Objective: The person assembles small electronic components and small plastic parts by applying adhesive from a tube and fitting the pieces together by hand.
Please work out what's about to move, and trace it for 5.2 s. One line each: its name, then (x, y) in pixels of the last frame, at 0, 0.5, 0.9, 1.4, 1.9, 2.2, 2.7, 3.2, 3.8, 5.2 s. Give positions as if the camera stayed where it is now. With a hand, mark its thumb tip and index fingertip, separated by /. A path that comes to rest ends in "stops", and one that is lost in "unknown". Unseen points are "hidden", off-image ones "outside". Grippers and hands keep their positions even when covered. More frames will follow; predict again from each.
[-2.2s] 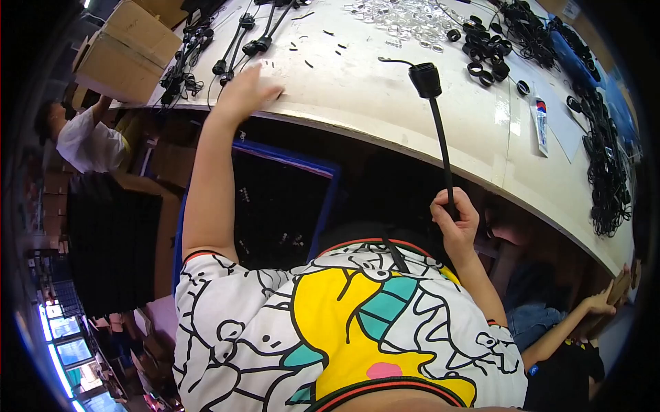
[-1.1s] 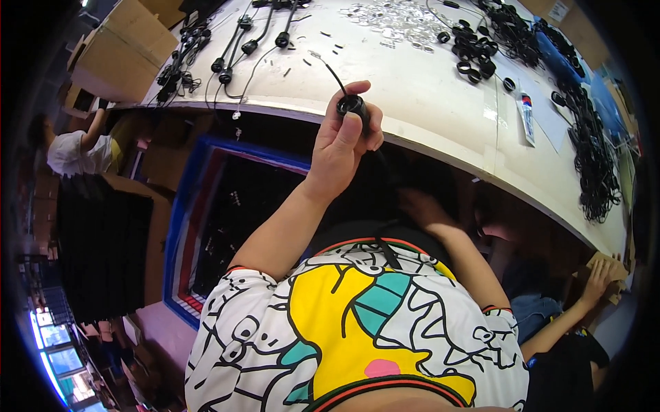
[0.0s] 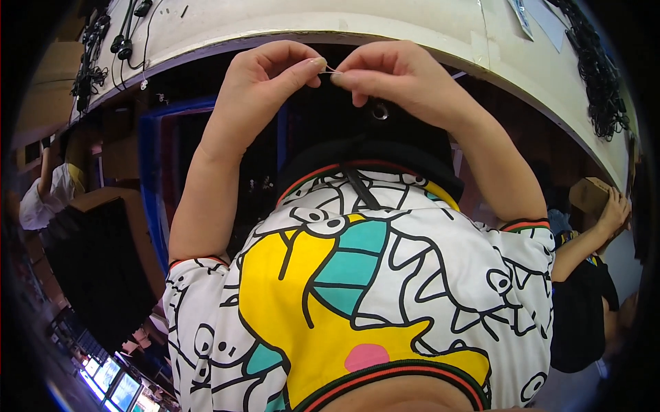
black gooseneck lamp: (378, 110) (397, 116) (402, 116) (394, 105) (362, 123) (362, 120) (362, 115) (404, 117) (378, 100) (378, 98)
left hand: (318, 66)/(322, 63) (329, 82)/(329, 79) (329, 94)/(330, 89) (332, 70)/(336, 70) (338, 112)/(336, 108) (339, 105)/(335, 100) (328, 108)/(328, 103) (346, 95)/(348, 96) (344, 72)/(348, 72) (392, 122)/(377, 57)
right hand: (344, 80)/(342, 88) (352, 86)/(357, 91) (356, 89)/(358, 94) (356, 72)/(356, 84) (360, 90)/(364, 99) (366, 103)/(365, 108) (365, 100)/(370, 105) (368, 85)/(366, 93) (373, 84)/(365, 76) (384, 51)/(385, 50)

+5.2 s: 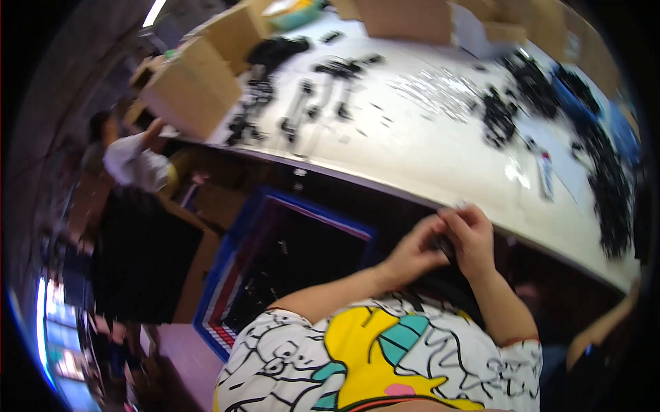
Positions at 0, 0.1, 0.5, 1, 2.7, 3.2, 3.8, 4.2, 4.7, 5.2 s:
black gooseneck lamp: (441, 244) (426, 219) (395, 198) (399, 213) (394, 203) (398, 205) (394, 205) (393, 200) (406, 210) (395, 205)
white adhesive tube: (546, 173) (546, 173) (546, 173) (530, 168) (430, 225) (429, 229) (426, 232) (459, 212) (493, 215) (473, 252)
left hand: (446, 261)/(446, 218) (430, 225)/(435, 207) (404, 192)/(401, 194) (419, 223)/(414, 219) (421, 213)/(422, 201) (424, 215)/(425, 206) (417, 216)/(418, 210) (411, 211)/(409, 193) (413, 226)/(420, 198) (415, 209)/(409, 213)
right hand: (450, 215)/(451, 215) (456, 214)/(459, 206) (487, 189)/(486, 177) (529, 150)/(534, 158) (430, 205)/(434, 209) (427, 211)/(435, 218) (422, 210)/(428, 218) (456, 178)/(449, 194) (484, 180)/(478, 206) (462, 221)/(450, 236)

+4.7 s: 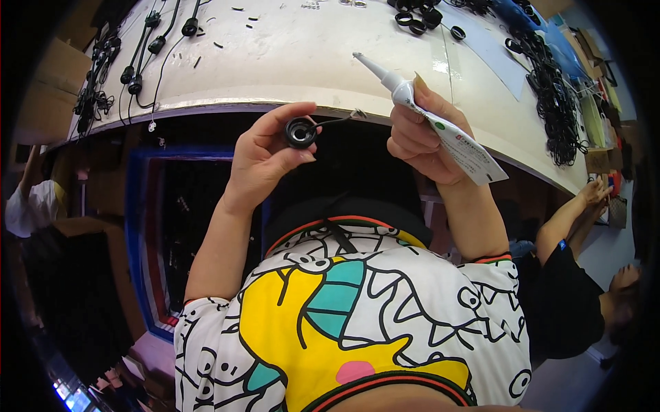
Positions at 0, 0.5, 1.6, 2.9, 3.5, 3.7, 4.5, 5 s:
black gooseneck lamp: (300, 132) (281, 130) (294, 145) (299, 143) (297, 143) (299, 146) (309, 124) (304, 101)
white adhesive tube: (443, 129) (421, 184) (406, 164) (392, 170) (383, 180) (383, 180) (421, 159) (478, 78)
left hand: (316, 152)/(318, 111) (314, 129)/(306, 135) (321, 156)/(312, 145) (327, 157)/(316, 139) (322, 161)/(317, 144) (329, 162)/(318, 147) (345, 148)/(329, 123) (322, 125)/(323, 81)
right hand: (423, 77)/(418, 115) (397, 141)/(379, 163) (362, 131)/(361, 164) (339, 141)/(344, 165) (340, 156)/(341, 173) (332, 153)/(334, 169) (421, 117)/(400, 135) (486, 51)/(481, 60)

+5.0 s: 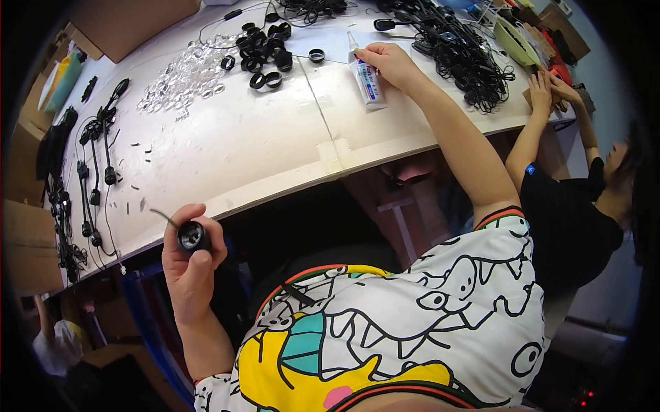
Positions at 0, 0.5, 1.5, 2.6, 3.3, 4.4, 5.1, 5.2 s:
black gooseneck lamp: (192, 237) (171, 238) (227, 242) (227, 248) (233, 240) (180, 249) (198, 219) (209, 218)
small clear lens: hidden hidden hidden hidden hidden hidden (222, 103) (206, 141)
left hand: (209, 252)/(201, 206) (191, 249)/(166, 205) (193, 277)/(207, 240) (201, 275)/(217, 254) (209, 263)/(226, 245) (184, 265)/(193, 228) (208, 236)/(215, 213) (219, 236)/(225, 214)
right hand: (358, 51)/(361, 61) (259, 269)/(241, 242) (263, 242)/(272, 241) (265, 232)/(268, 232) (264, 236)/(272, 237) (286, 264)/(277, 255) (222, 98)/(234, 97) (212, 143)/(208, 137)

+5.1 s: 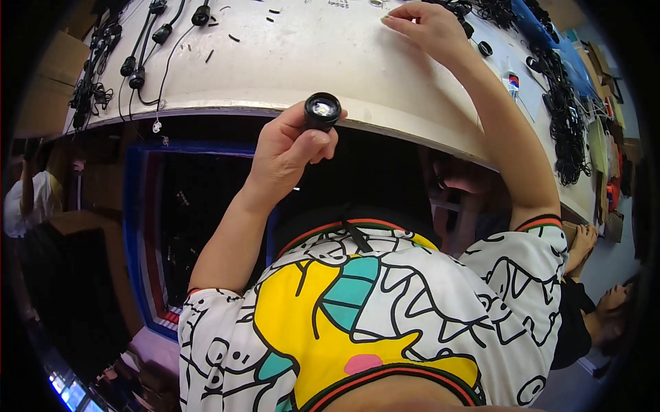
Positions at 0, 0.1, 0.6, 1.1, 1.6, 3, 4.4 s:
black gooseneck lamp: (322, 110) (331, 117) (350, 140) (331, 142) (309, 127) (358, 152) (371, 105)
small clear lens: (385, 21) (373, 41) (374, 136) (349, 137) (319, 122) hidden hidden
black plastic ring cap: (485, 48) (485, 48) (485, 48) (485, 48) (386, 70) (385, 150) (427, 115)
left hand: (329, 135)/(341, 116) (339, 142)/(347, 123) (374, 163)/(372, 144) (358, 163)/(363, 138) (324, 148)/(334, 128) (368, 176)/(373, 162) (404, 141)/(399, 127)
right hand: (392, 17)/(397, 24) (383, 47)/(373, 39) (393, 152)/(377, 124) (484, 53)/(488, 49) (392, 62)/(393, 52) (393, 180)/(391, 153) (432, 142)/(422, 86)

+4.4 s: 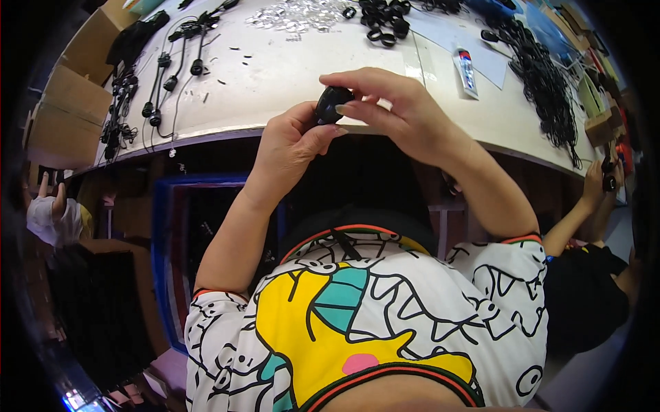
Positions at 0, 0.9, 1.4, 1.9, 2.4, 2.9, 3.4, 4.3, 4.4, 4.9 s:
black gooseneck lamp: (328, 111) (518, 5) (535, 62) hidden hidden hidden hidden hidden hidden hidden
black gooseneck lamp: (200, 46) (200, 46) (200, 46) (200, 46) (200, 46) (200, 46) outside (282, 95) (286, 122) (285, 121)
black gooseneck lamp: (154, 88) (154, 88) (155, 88) (157, 88) (125, 83) (164, 55) (162, 60) (157, 73) stops
left hand: (340, 127)/(340, 119) (291, 79)/(302, 68) (197, 98)/(222, 102) (155, 105)/(150, 109) (130, 85)/(135, 87) (178, 57)/(173, 64) (171, 23)/(169, 25) (209, 121)/(224, 101) (225, 107)/(251, 85) (220, 106)/(240, 73)
right hand: (343, 116)/(332, 79) (582, 56)/(561, 54) (560, 72)/(564, 74) (354, 55)/(348, 42) (317, 84)/(312, 80) (310, 90)/(308, 87) (318, 79)/(314, 77) (346, 156)/(349, 151) (357, 170)/(356, 157) (366, 164)/(365, 150)

